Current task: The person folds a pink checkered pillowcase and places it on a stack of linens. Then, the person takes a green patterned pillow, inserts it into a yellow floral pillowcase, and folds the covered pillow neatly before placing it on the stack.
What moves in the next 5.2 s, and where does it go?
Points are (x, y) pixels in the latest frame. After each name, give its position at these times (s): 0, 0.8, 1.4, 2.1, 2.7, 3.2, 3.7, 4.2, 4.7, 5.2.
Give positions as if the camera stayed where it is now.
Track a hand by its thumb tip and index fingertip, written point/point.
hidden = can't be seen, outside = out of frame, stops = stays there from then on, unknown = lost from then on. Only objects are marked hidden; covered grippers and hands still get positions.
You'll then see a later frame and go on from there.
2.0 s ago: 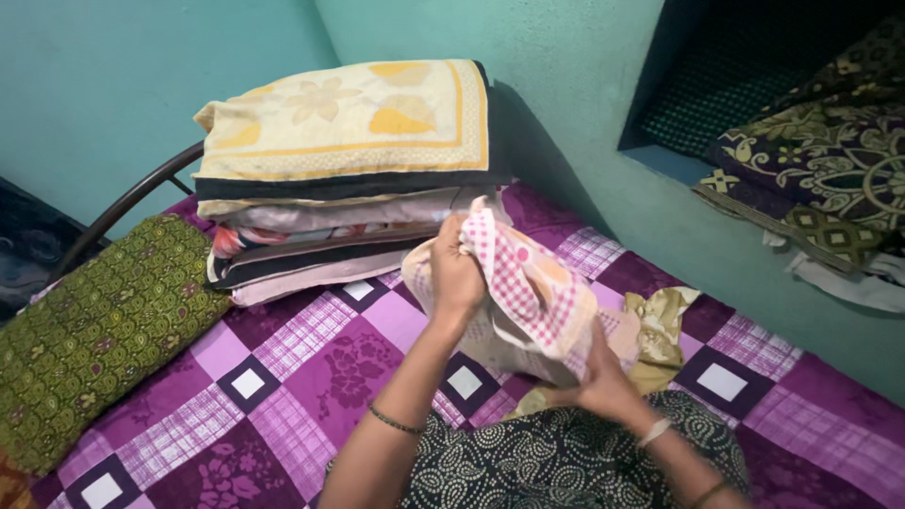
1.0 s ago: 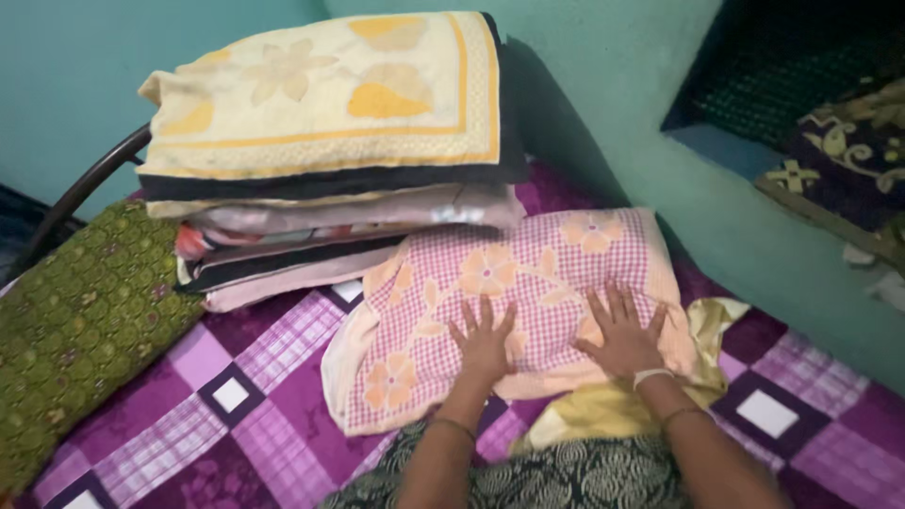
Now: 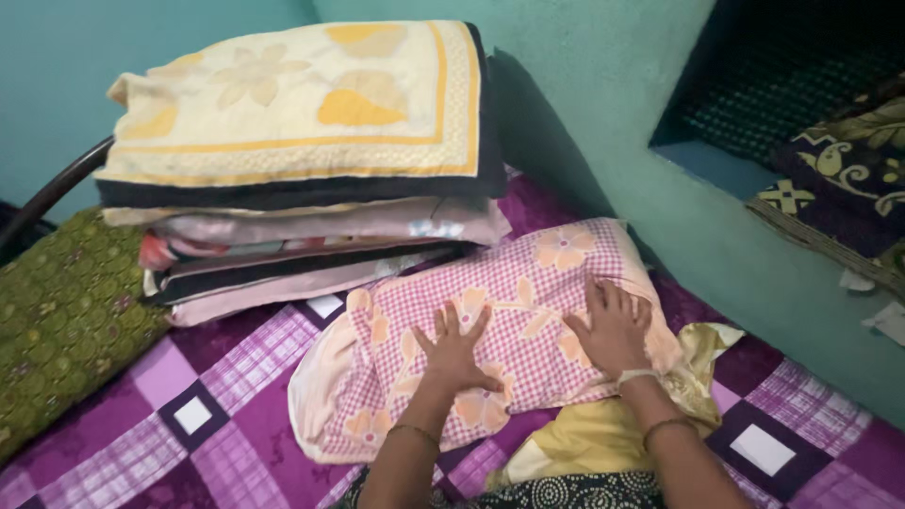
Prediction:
left hand: (502, 395)/(486, 305) (513, 447)/(483, 342) (521, 439)/(483, 335) (501, 404)/(491, 388) (477, 394)/(456, 316) (465, 379)/(444, 326) (469, 416)/(441, 348) (475, 410)/(435, 328) (460, 416)/(439, 342) (453, 403)/(439, 370)
right hand: (568, 318)/(592, 277) (617, 256)/(654, 249) (564, 308)/(568, 284) (661, 334)/(673, 325) (539, 332)/(557, 281) (532, 338)/(547, 305) (468, 349)/(480, 291) (519, 300)/(536, 253) (534, 279)/(555, 238) (530, 329)/(542, 291)

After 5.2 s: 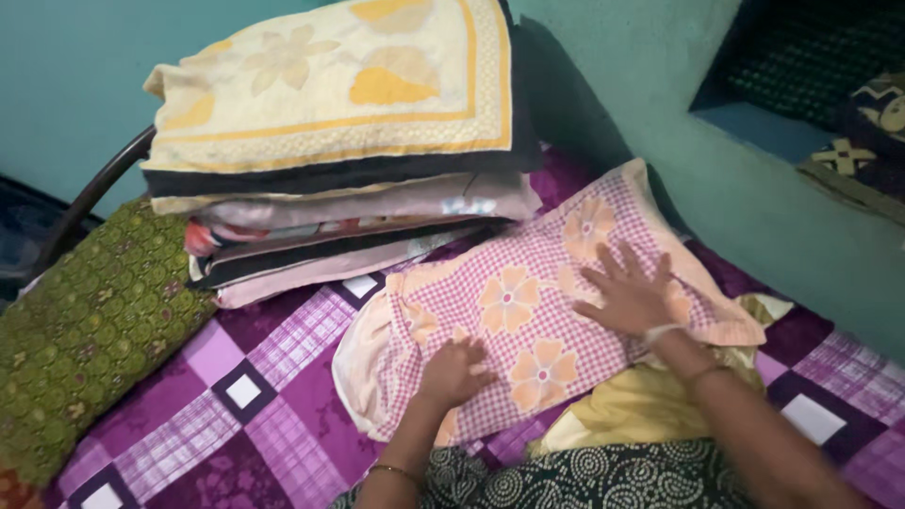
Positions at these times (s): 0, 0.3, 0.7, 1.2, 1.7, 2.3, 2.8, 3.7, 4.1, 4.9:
pink checkered floral pillow: (537, 314) (533, 302) (507, 333) (556, 248) (519, 223) (508, 296) (516, 315) (511, 310) (547, 313) (555, 304)
left hand: (499, 382)/(483, 351) (459, 361)/(419, 340) (459, 364)/(408, 349) (418, 352)/(388, 346) (395, 334)/(351, 312) (345, 350)/(347, 360) (526, 358)/(506, 297) (445, 349)/(430, 334) (413, 316)/(386, 309) (448, 297)/(432, 278)
right hand: (575, 307)/(585, 269) (647, 233)/(680, 218) (566, 342)/(572, 288) (488, 222)/(518, 168) (635, 186)/(695, 112) (636, 333)/(647, 303) (548, 300)/(561, 253) (656, 309)/(669, 273) (597, 336)/(598, 297) (467, 360)/(466, 313)

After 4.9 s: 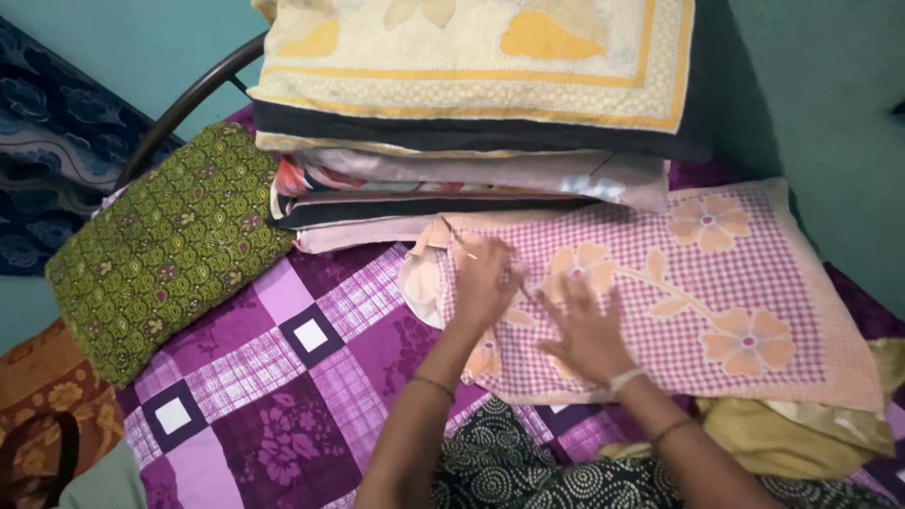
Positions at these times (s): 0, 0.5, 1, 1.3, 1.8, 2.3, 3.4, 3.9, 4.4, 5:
pink checkered floral pillow: (629, 297) (630, 309) (620, 305) (636, 333) outside outside (481, 18) stops
green patterned pillow: (170, 249) (170, 249) (170, 249) (170, 249) (170, 249) (170, 249) (153, 273) (182, 272) (336, 343) (724, 387)
left hand: (525, 273)/(509, 249) (507, 327)/(485, 323) (543, 328)/(516, 308) (539, 334)/(512, 301) outside (403, 139)/(360, 21) (267, 236)/(283, 246) (238, 273)/(246, 276) (346, 328)/(366, 306) outside/(761, 458)
right hand: (535, 344)/(539, 293) (642, 386)/(628, 333) (742, 297)/(752, 286) (773, 320)/(784, 292) outside (642, 120)/outside (499, 342)/(475, 280) (504, 339)/(480, 275) (525, 318)/(529, 285) (895, 403)/(871, 388)

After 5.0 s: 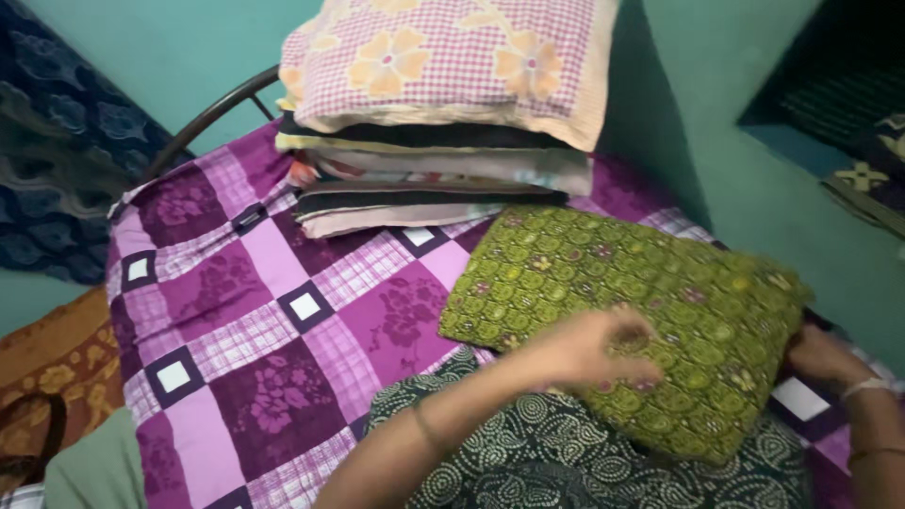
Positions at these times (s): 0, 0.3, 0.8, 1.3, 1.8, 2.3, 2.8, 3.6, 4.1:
yellow floral pillowcase: hidden hidden hidden (611, 174) (603, 237) (595, 225) (599, 268) (597, 260) (585, 241)
left hand: (640, 378)/(633, 340) (582, 367)/(578, 287) (623, 362)/(642, 276) (483, 220)/(457, 208) (562, 356)/(551, 281) (554, 353)/(548, 277) (551, 328)/(549, 282) (549, 261)/(557, 266) (437, 210)/(457, 198)
right hand: (772, 349)/(759, 342) (802, 351)/(790, 340) (771, 217)/(757, 211) (651, 177)/(645, 183) (604, 323)/(624, 271) (613, 276)/(646, 239) (621, 331)/(636, 276) (611, 325)/(632, 277) (691, 283)/(694, 270)

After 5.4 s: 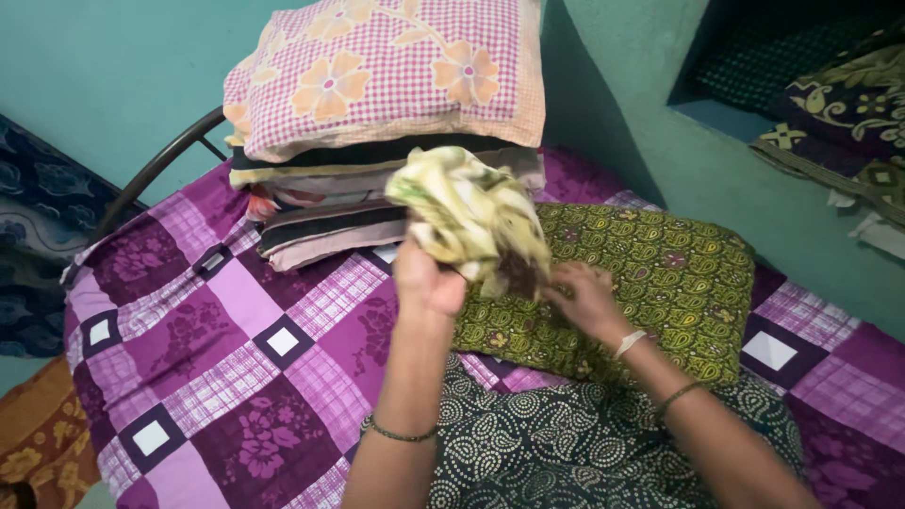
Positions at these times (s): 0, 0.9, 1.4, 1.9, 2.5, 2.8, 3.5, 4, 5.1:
yellow floral pillowcase: (474, 219) (487, 173) (487, 200) (505, 278) (490, 284) (494, 283) (489, 285) (529, 285) (465, 287)
left hand: (416, 214)/(438, 193) (307, 116)/(323, 88) (313, 266)/(332, 234) (417, 286)/(391, 289) (573, 318)/(512, 264) (564, 318)/(508, 266) (529, 307)/(513, 302) (517, 247)/(519, 237) (548, 318)/(510, 258)
right hand: (541, 293)/(539, 282) (630, 163)/(622, 147) (518, 295)/(490, 269) (595, 298)/(588, 289) (583, 305)/(574, 286) (629, 229)/(637, 212) (573, 310)/(604, 271) (603, 245)/(602, 213) (617, 254)/(639, 220)

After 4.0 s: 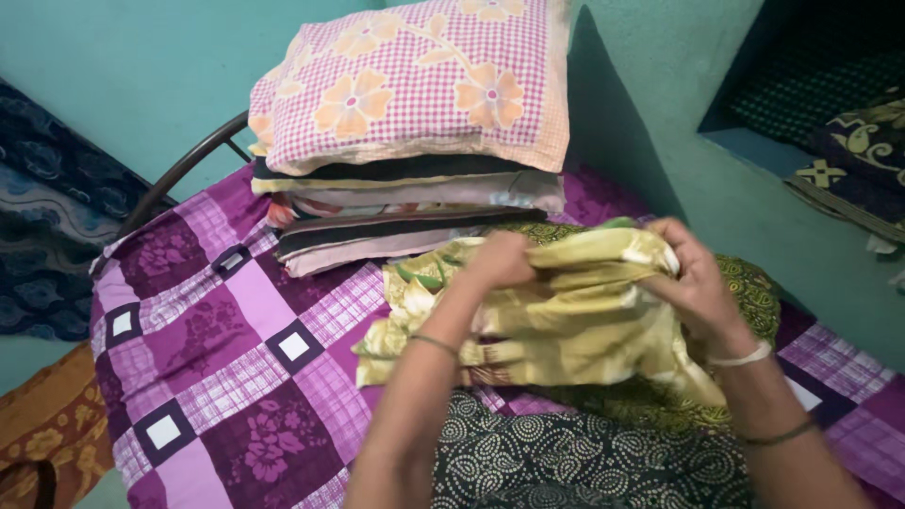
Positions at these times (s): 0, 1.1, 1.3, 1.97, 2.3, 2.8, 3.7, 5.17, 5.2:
green patterned pillow: (665, 361) (665, 361) (665, 361) (665, 361) (665, 361) (666, 348) (822, 329) (708, 402) (708, 402)
yellow floral pillowcase: (544, 311) (479, 305) (481, 315) (483, 312) (490, 284) (490, 291) (455, 284) (469, 310) (469, 310)
left hand: (535, 269)/(537, 258) (563, 342)/(527, 277) (563, 336)/(528, 288) (456, 234)/(446, 237) (531, 261)/(503, 201) (594, 374)/(578, 310) (488, 251)/(490, 242) (539, 358)/(528, 347) (539, 363)/(533, 351)
right hand: (624, 278)/(624, 243) (638, 277)/(663, 244) (629, 286)/(650, 253) (555, 273)/(563, 239) (613, 215)/(615, 197) (713, 301)/(760, 277) outside (576, 255)/(602, 253) (575, 256)/(602, 253)

